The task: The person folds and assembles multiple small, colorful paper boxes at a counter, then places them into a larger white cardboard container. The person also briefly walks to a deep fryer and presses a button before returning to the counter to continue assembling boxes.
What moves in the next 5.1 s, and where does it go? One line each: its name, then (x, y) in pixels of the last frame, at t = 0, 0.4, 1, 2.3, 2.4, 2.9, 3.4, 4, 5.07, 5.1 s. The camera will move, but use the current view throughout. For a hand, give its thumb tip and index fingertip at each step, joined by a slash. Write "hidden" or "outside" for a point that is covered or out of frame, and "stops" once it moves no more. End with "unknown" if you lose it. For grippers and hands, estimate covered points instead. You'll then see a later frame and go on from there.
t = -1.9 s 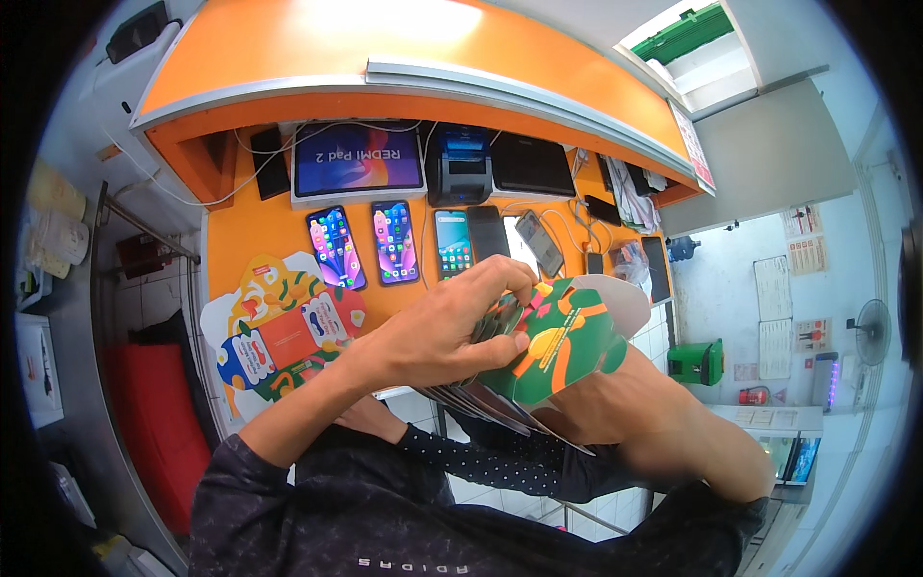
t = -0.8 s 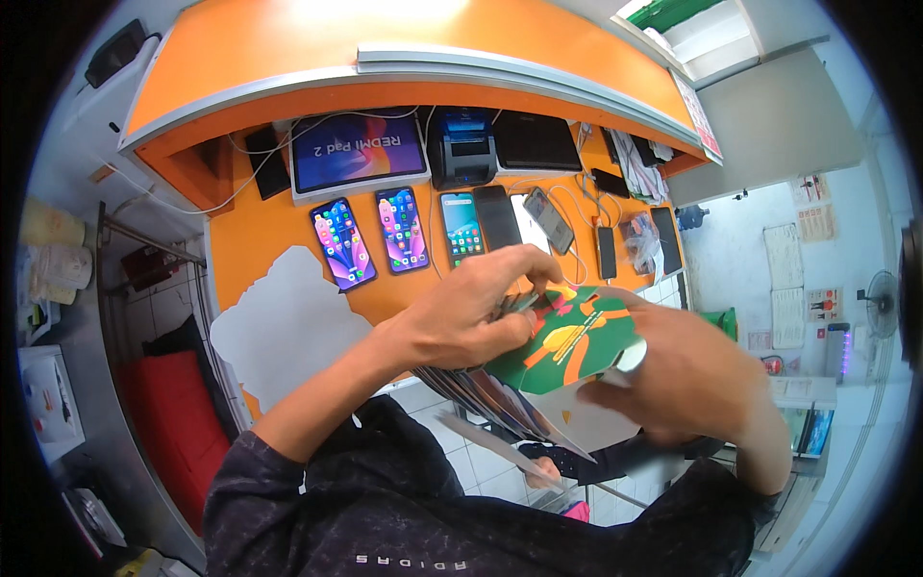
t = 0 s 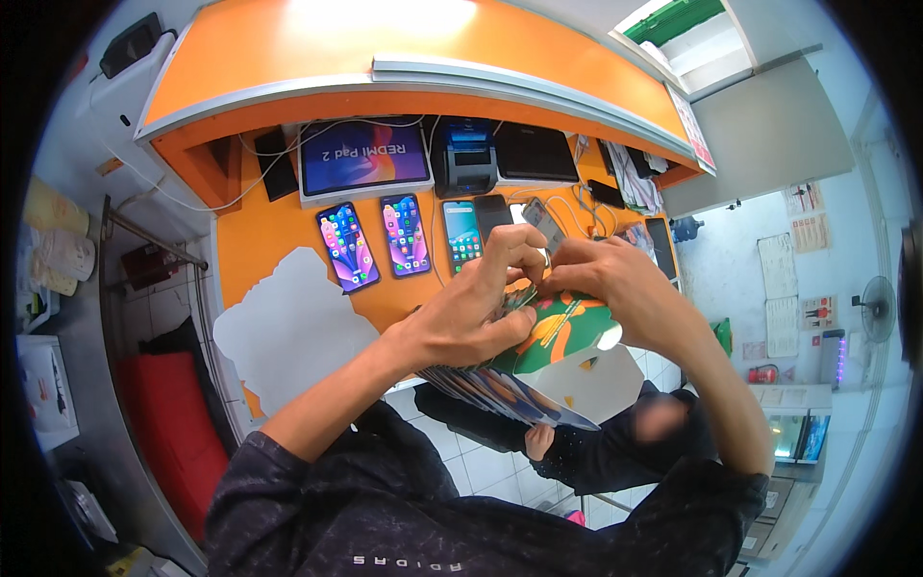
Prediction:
stack of nested colorful paper boxes: (537, 353) (536, 351) (538, 351) (552, 362) (558, 367) (555, 368) (555, 371) (543, 373) (516, 347) (516, 348)
left hand: (517, 321)/(537, 243) (533, 309)/(549, 265) (500, 339)/(519, 265) (492, 291)/(485, 266) (494, 302)/(490, 273) (487, 314)/(503, 251) (509, 411)/(452, 346) (485, 399)/(455, 319) (490, 392)/(456, 300) (490, 392)/(455, 298)
right hand: (582, 310)/(547, 292) (624, 336)/(638, 312) (515, 365)/(505, 340) (566, 414)/(541, 386) (566, 412)/(554, 396) (547, 408)/(545, 399) (544, 424)/(536, 402) (524, 378)/(508, 368) (501, 368)/(484, 342) (498, 365)/(481, 337)

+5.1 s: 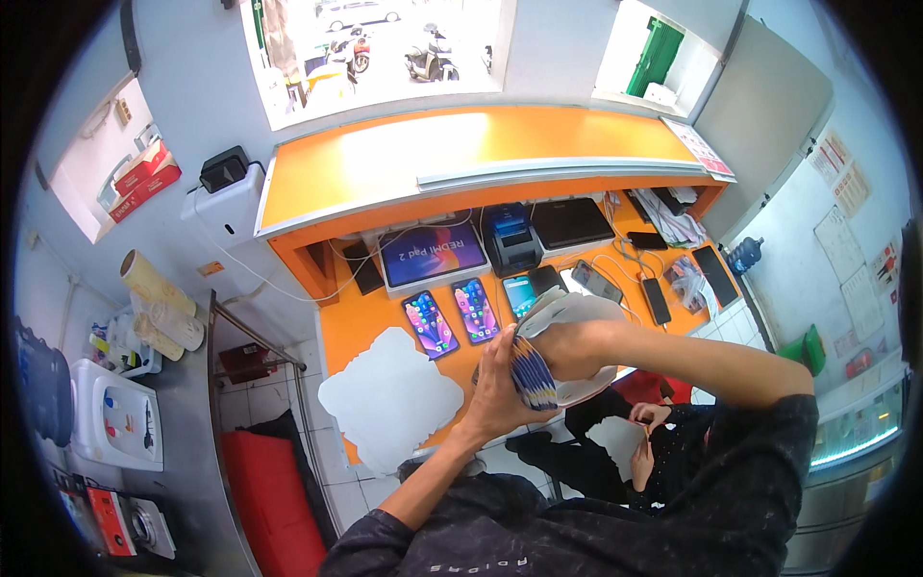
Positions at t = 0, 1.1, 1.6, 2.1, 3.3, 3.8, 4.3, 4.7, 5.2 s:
stack of nested colorful paper boxes: (555, 353) (554, 340) (549, 323) (537, 332) (537, 332) (537, 332) hidden hidden hidden
colorful die-cut paper box blank: (389, 398) (389, 398) (389, 398) (390, 390) (404, 390) (479, 562) outside outside hidden
left hand: (553, 411)/(505, 327) (549, 404)/(501, 317) (538, 388)/(501, 318) (382, 415)/(363, 392) (354, 426)/(352, 391) (423, 529)/(436, 547) (473, 556)/outside outside unknown
right hand: (555, 384)/(541, 367) (545, 376)/(547, 367) (589, 537)/(555, 520) (441, 394)/(465, 372) (481, 453)/(494, 443) outside outside outside unknown

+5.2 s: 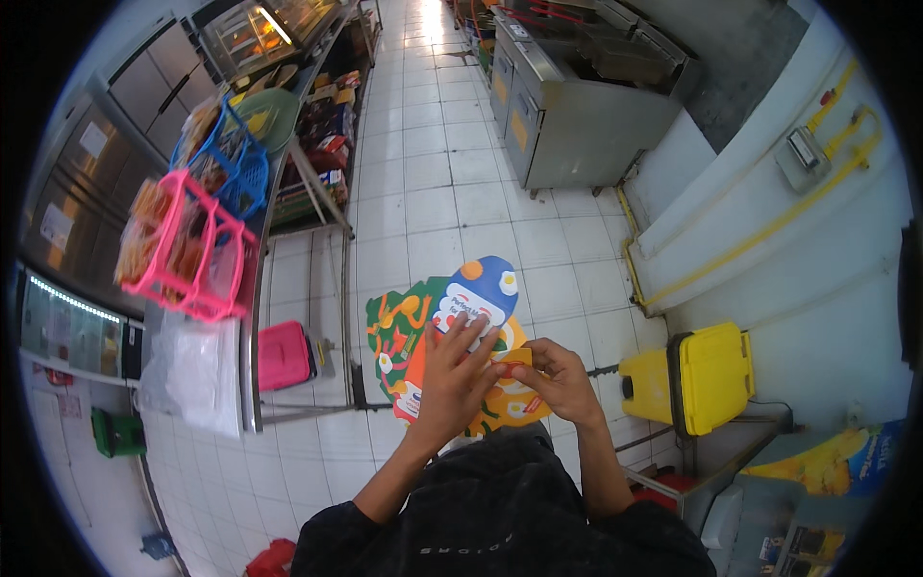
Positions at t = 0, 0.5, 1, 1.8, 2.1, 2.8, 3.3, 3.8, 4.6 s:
colorful die-cut paper box blank: (447, 353) (414, 114) (420, 19) outside outside outside outside outside outside
red-handled fryer basket with chicken: (580, 25) (580, 25) (580, 25) (561, 22) (566, 28) (569, 13) outside stops
red-handled fryer basket with chicken: (570, 10) (570, 10) (570, 10) (570, 10) (570, 10) (570, 10) (570, 10) (563, 25) outside
left hand: (499, 369)/(497, 332) (413, 178)/(414, 162) (423, 60)/(423, 55) (434, 11)/(431, 15) outside/(455, 0) outside outside outside/(459, 1) outside
right hand: (512, 368)/(507, 357) (426, 161)/(423, 150) (431, 49)/(433, 48) (528, 31)/(527, 37) (523, 43)/(521, 46) (535, 21)/(536, 24) (545, 1)/(546, 4) (528, 31)/(527, 35) outside

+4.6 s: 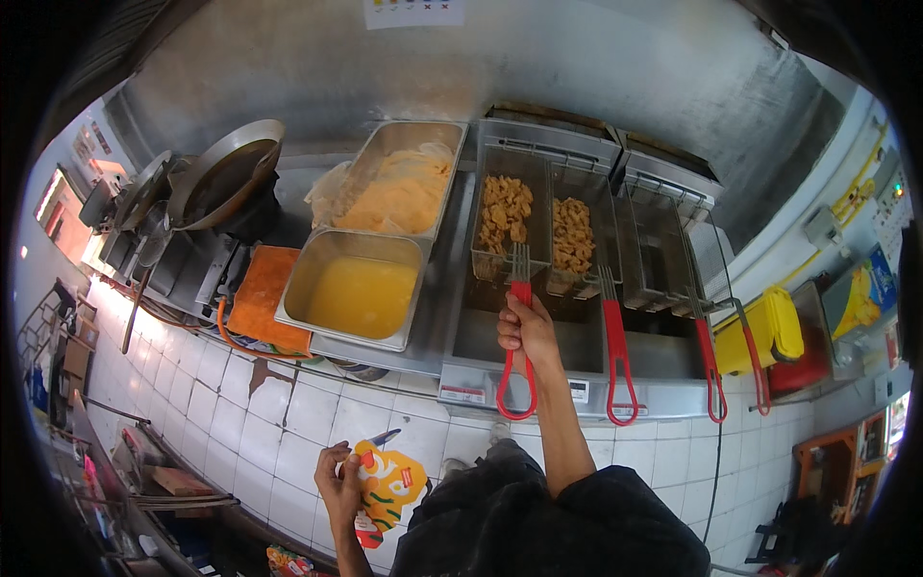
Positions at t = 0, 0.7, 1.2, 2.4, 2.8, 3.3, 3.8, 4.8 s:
colorful die-cut paper box blank: (385, 488) (391, 493) (393, 491) (393, 493) (394, 492) (440, 481) (474, 491) (531, 502)
left hand: (355, 456)/(353, 459) (360, 458)/(360, 461) (363, 456)/(362, 460) (365, 456)/(363, 460) (367, 456)/(366, 460) (434, 448)/(429, 446) (498, 444)/(494, 440) (559, 467)/(552, 462)
right hand: (511, 293)/(511, 293) (543, 405)/(544, 396) (541, 404)/(543, 394) (541, 406)/(538, 395) (541, 409)/(534, 394) (627, 455)/(635, 447) unknown

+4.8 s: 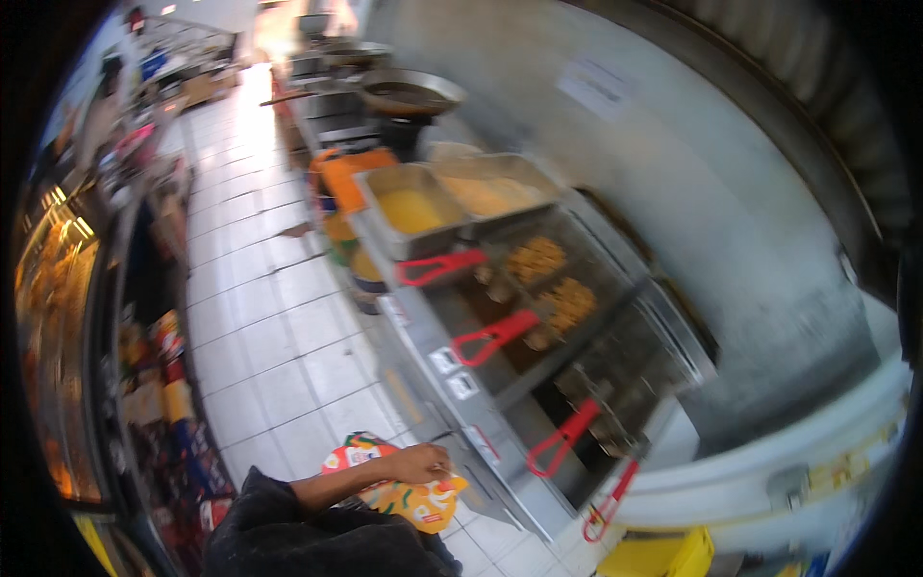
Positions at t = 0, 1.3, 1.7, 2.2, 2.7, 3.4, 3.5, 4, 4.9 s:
colorful die-cut paper box blank: (397, 483) (437, 537) outside outside outside outside outside outside hidden
left hand: (445, 478)/(443, 473) (419, 567)/(392, 542) outside outside outside outside outside outside unknown
right hand: (739, 567)/(779, 523) (484, 562)/(486, 566) outside outside outside outside outside unknown

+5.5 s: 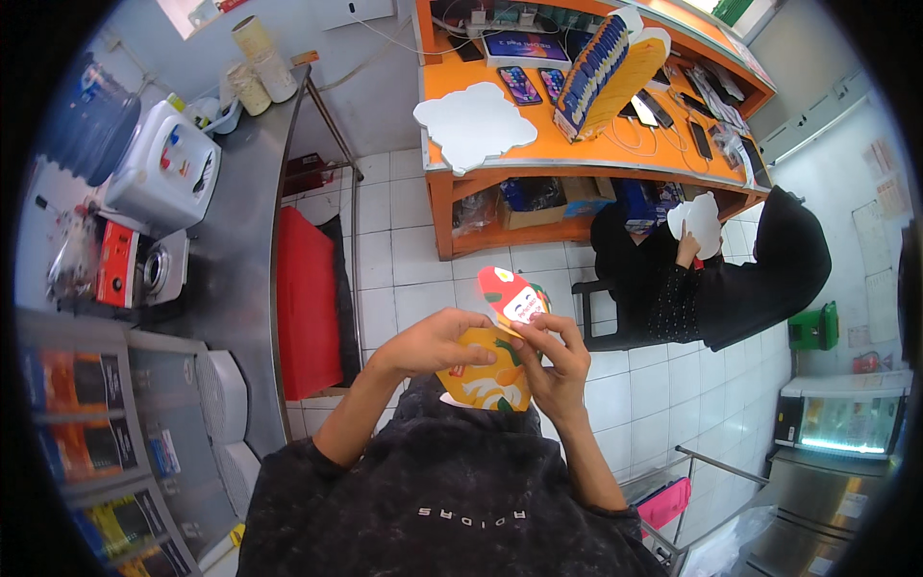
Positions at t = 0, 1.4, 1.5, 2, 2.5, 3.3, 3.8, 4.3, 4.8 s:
colorful die-cut paper box blank: (498, 346) (533, 188) (536, 176) (542, 146) (555, 175) (575, 135) (564, 133) (570, 129) (561, 157)
left hand: (494, 360)/(504, 343) (531, 209)/(537, 218) (535, 193)/(544, 203) (534, 185)/(566, 184) (555, 133)/(536, 93) (573, 181)/(586, 141) (570, 172)/(583, 151) (569, 167)/(570, 152) (559, 169)/(548, 159)
right hand: (514, 348)/(515, 326) (566, 206)/(570, 195) (562, 196)/(568, 173) (586, 160)/(597, 156) (591, 183)/(597, 166) (588, 166)/(578, 165) (594, 163)/(599, 146) (583, 164)/(585, 153) (588, 178)/(589, 176)

